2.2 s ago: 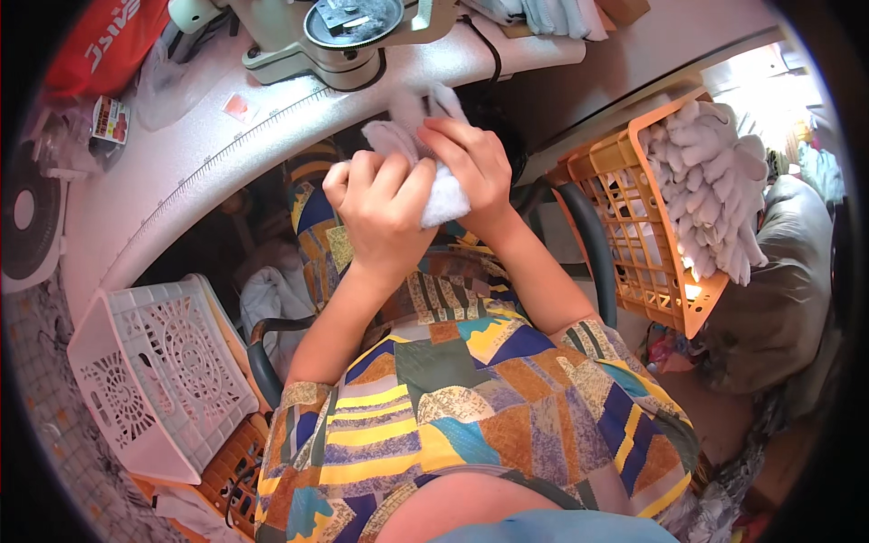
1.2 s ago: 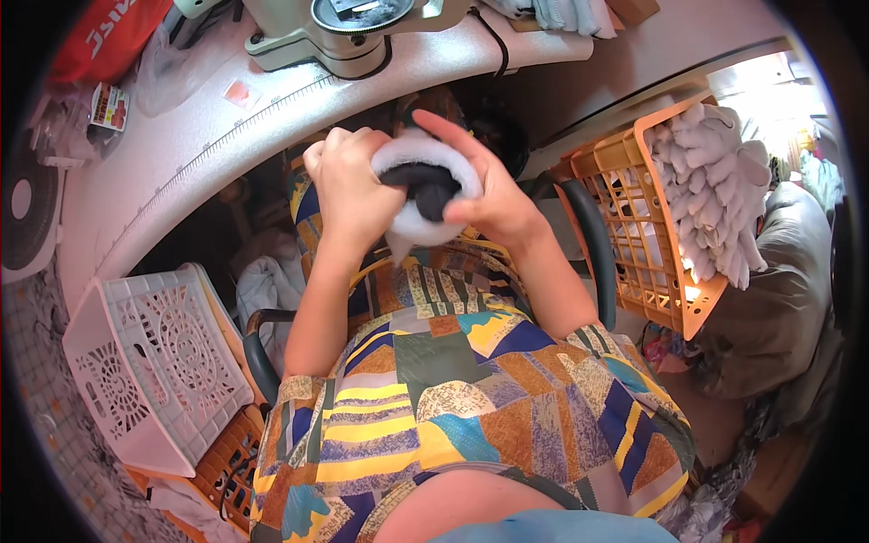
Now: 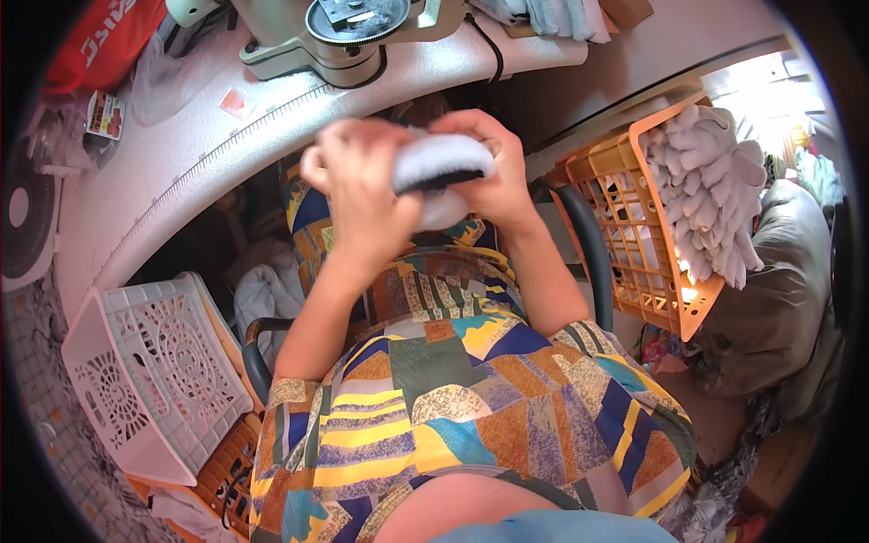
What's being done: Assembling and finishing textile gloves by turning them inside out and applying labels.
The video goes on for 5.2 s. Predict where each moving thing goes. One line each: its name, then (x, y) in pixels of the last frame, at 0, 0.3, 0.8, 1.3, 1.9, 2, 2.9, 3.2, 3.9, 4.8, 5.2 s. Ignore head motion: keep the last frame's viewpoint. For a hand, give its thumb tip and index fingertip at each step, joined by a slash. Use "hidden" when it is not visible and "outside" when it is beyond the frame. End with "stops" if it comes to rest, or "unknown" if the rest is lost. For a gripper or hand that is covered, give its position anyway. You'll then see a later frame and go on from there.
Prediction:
white fleece glove with black lining: (440, 174) (431, 188) (458, 156) (486, 170) (444, 193) (446, 191) (478, 147) (465, 157) (461, 194) (519, 124) (538, 143)
left hand: (407, 183)/(411, 143) (385, 159)/(393, 115) (446, 186)/(437, 173) (474, 209)/(476, 197) (410, 185)/(416, 161) (410, 186)/(412, 162) (459, 182)/(456, 162) (450, 200)/(461, 184) (447, 167)/(438, 149) (555, 223)/(569, 203) (536, 239)/(538, 232)
right hand: (438, 176)/(436, 133) (459, 206)/(414, 109) (457, 152)/(469, 117) (464, 141)/(486, 96) (446, 209)/(424, 110) (445, 206)/(429, 108) (470, 168)/(492, 168) (457, 145)/(473, 112) (464, 187)/(471, 92) (575, 133)/(559, 108) (591, 95)/(538, 61)

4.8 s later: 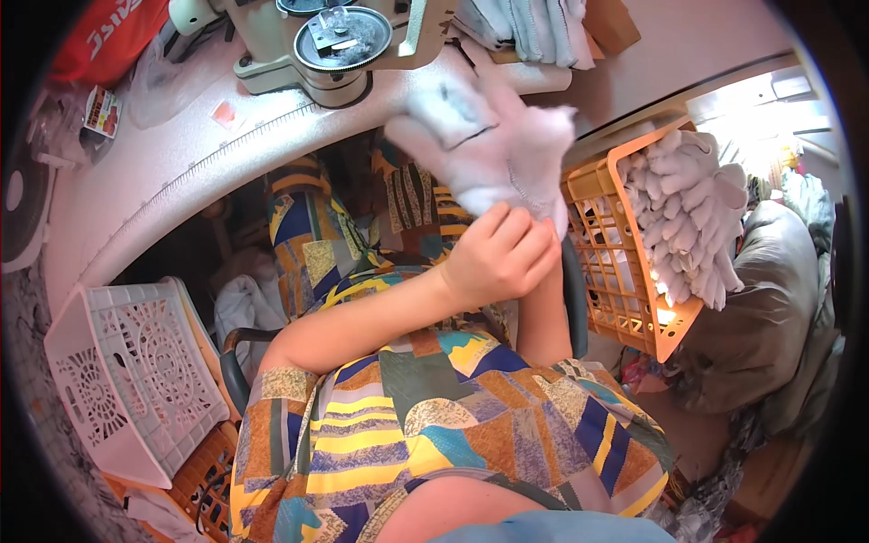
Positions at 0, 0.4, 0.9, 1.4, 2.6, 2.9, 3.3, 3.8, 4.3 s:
white fleece glove with black lining: (497, 149) (514, 168) (452, 223) (394, 215) (418, 205) (418, 205) (418, 205) (421, 203) (382, 165)
small white label: (225, 114) (225, 114) (225, 114) (225, 114) (470, 194) (487, 189) (470, 236) (439, 247) hidden
left hand: (529, 245)/(543, 226) (510, 260)/(512, 254) (394, 168)/(367, 158) (252, 129)/(231, 117) (465, 265)/(447, 239) (477, 244)/(461, 211) (460, 243)/(465, 231) (385, 208)/(410, 177) (351, 181)/(343, 163)
right hand: (551, 158)/(537, 134) (568, 121)/(520, 88) (490, 139)/(410, 131) (351, 195)/(334, 172) (483, 201)/(487, 188) (494, 205)/(502, 198) (486, 241)/(480, 228) (460, 261)/(464, 243) (417, 160)/(423, 149)

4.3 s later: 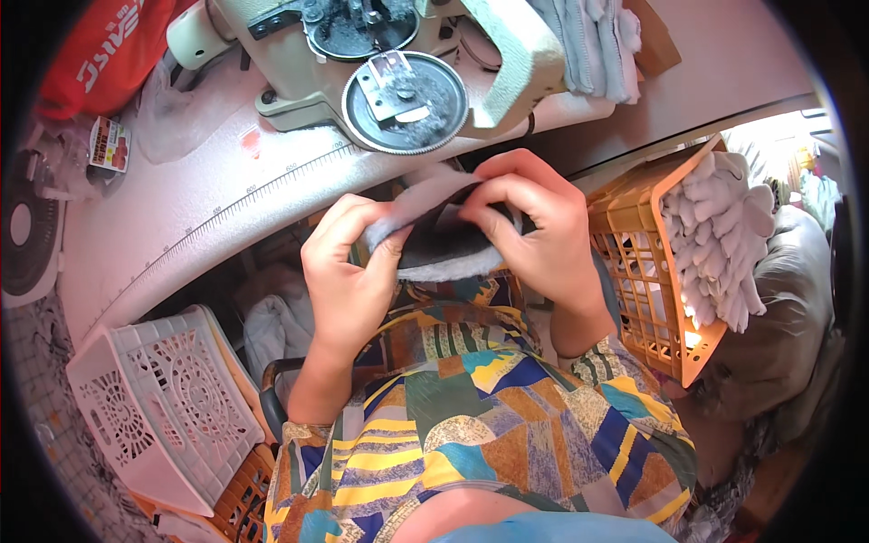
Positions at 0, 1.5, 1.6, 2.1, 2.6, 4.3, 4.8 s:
white fleece glove with black lining: (437, 224) (329, 147) (332, 141) (434, 110) (454, 91) hidden hidden
left hand: (400, 234)/(391, 216) (286, 113)/(289, 118) (296, 115)/(297, 124) (328, 117)/(318, 117) (319, 120)/(330, 116) (408, 224)/(409, 212) (410, 224)/(411, 213)
right hand: (472, 216)/(480, 206) (417, 100)/(412, 83) (427, 87)/(420, 75) (442, 65)/(442, 56) (466, 42)/(457, 48) (687, 238)/(672, 233) (632, 61)/(648, 41)

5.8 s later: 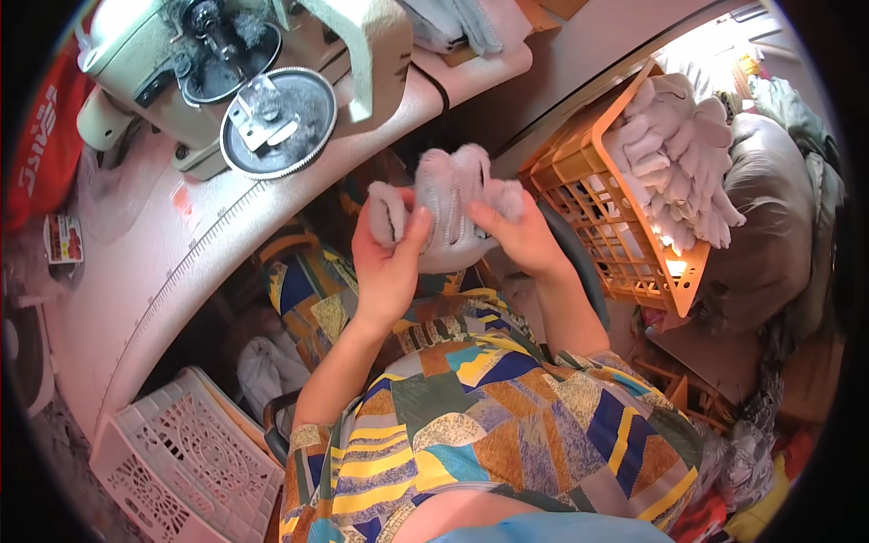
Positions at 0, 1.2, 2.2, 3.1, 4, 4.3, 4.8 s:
white fleece glove with black lining: (448, 210) (429, 225) (438, 209) (451, 204) (428, 250) (415, 226) (434, 230)
left hand: (429, 217)/(408, 189) (427, 277)/(420, 274) (422, 251)/(417, 225) (440, 230)/(422, 207) (395, 246)/(417, 207) (406, 229)/(377, 232) (454, 256)/(433, 252)
right hand: (468, 216)/(454, 197) (449, 251)/(461, 200) (449, 241)/(448, 233) (484, 205)/(512, 168) (494, 223)/(454, 183) (433, 215)/(456, 194) (434, 208)/(454, 197)

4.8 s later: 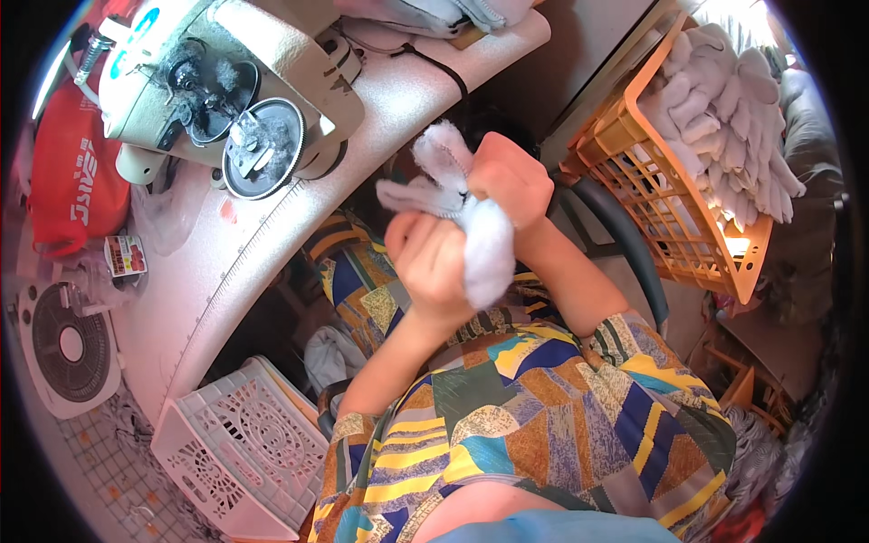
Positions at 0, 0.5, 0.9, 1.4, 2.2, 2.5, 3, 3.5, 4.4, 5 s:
white fleece glove with black lining: (464, 217) (422, 222) (431, 219) (458, 229) (446, 247) (441, 250) (439, 241) (467, 252) (435, 226) (461, 221)
left hand: (483, 242)/(459, 240) (411, 215)/(385, 198) (434, 234)/(418, 218) (460, 263)/(447, 243) (419, 232)/(411, 206) (410, 241)/(404, 216) (430, 257)/(418, 243) (464, 270)/(456, 247) (412, 241)/(407, 226) (469, 250)/(459, 237)
right hand: (455, 197)/(471, 184) (440, 242)/(419, 151) (449, 224)/(433, 155) (458, 208)/(458, 178) (459, 261)/(415, 189) (470, 259)/(418, 188) (448, 231)/(444, 162) (456, 240)/(444, 207) (442, 230)/(427, 166) (446, 200)/(444, 168)

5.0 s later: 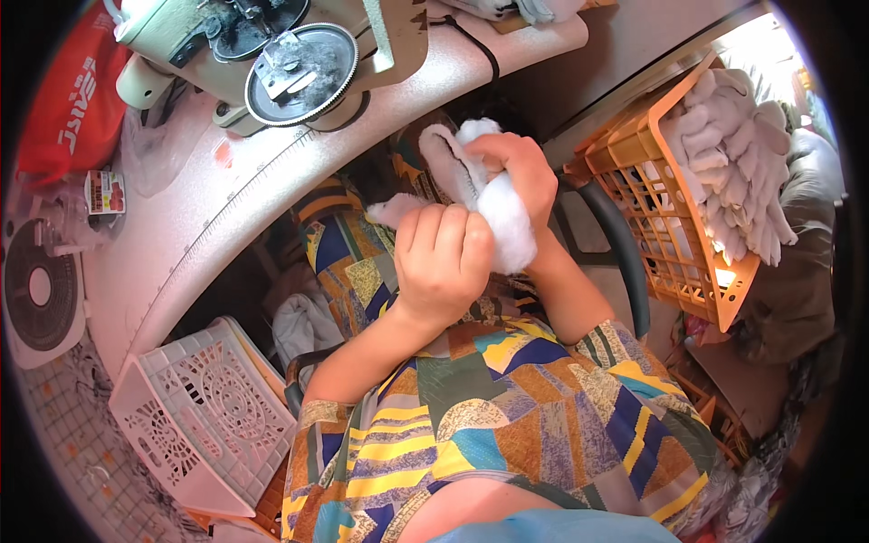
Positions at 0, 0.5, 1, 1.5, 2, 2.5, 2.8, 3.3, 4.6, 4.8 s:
white fleece glove with black lining: (475, 201) (464, 196) (490, 189) (437, 144) (461, 181) (463, 199) (472, 201) (470, 174) (483, 229) (432, 206)
left hand: (477, 232)/(472, 216) (415, 194)/(422, 161) (457, 230)/(463, 201) (481, 208)/(487, 176) (463, 235)/(466, 219) (451, 183)/(453, 164) (454, 183)/(458, 160) (486, 217)/(463, 204) (409, 184)/(400, 182) (352, 180)/(349, 184)
right hand: (463, 177)/(468, 144) (460, 210)/(442, 116) (466, 164)/(474, 120) (454, 193)/(458, 152) (455, 153)/(482, 132) (480, 219)/(470, 74) (487, 213)/(481, 73) (476, 167)/(511, 140) (501, 163)/(434, 154) (529, 163)/(471, 176)

